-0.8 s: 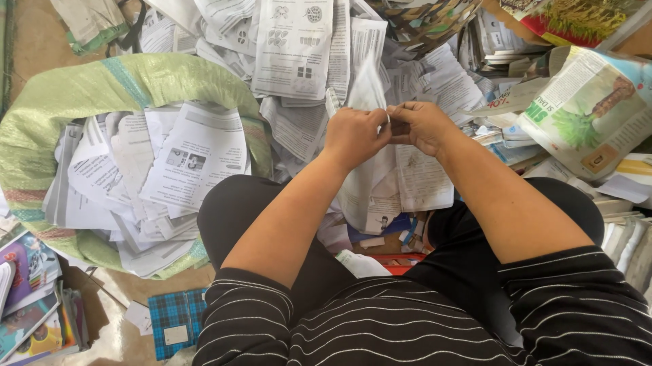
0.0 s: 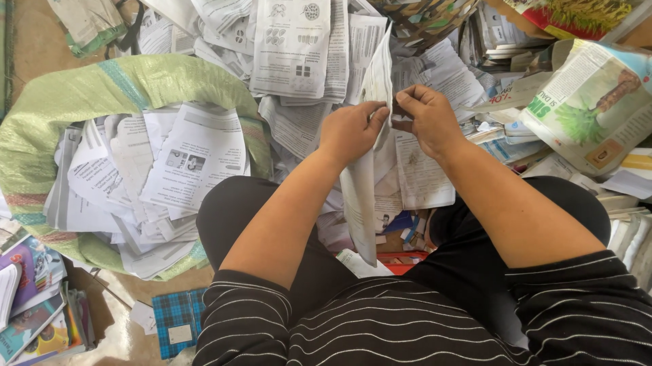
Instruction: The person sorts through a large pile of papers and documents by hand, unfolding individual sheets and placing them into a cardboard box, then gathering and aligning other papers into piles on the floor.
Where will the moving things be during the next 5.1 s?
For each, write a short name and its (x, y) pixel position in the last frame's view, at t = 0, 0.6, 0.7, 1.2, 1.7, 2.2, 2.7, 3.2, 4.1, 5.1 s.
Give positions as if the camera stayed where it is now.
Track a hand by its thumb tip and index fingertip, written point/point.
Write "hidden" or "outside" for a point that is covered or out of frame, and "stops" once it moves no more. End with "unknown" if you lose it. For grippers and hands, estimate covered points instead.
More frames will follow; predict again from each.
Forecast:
bundle of printed papers: (367, 137) (367, 137) (365, 137) (363, 137) (366, 138) (365, 138) (365, 138) (352, 147) (344, 159) (333, 113)
printed paper sheet: hidden hidden hidden hidden hidden hidden hidden (422, 84) (419, 87) (639, 86)
left hand: (388, 113)/(383, 110) (398, 115)/(373, 109) (397, 116)/(371, 109) (393, 119)/(368, 117) (395, 127)/(374, 118) (394, 128)/(373, 121) (400, 138)/(376, 127) (370, 104)/(360, 105) (373, 116)/(365, 119) (316, 76)/(313, 80)
right hand: (400, 97)/(397, 103) (398, 99)/(400, 99) (398, 101)/(398, 99) (394, 110)/(393, 104) (400, 89)/(391, 95) (401, 92)/(394, 96) (399, 100)/(396, 103) (444, 91)/(443, 95) (448, 78)/(452, 70) outside

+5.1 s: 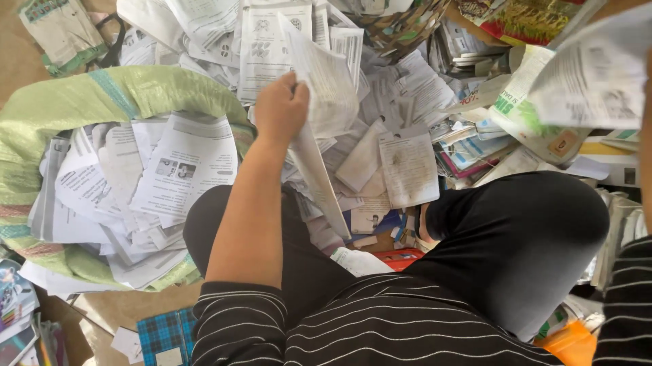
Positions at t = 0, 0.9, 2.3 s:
bundle of printed papers: (318, 117) (339, 130) (307, 112)
stained printed paper sheet: hidden (362, 109) (473, 71)
left hand: (299, 81)/(296, 86) (354, 96)/(348, 99) (278, 76)/(284, 62)
right hand: (614, 21)/(617, 22) (370, 99)/(363, 90) (535, 65)/(533, 60)

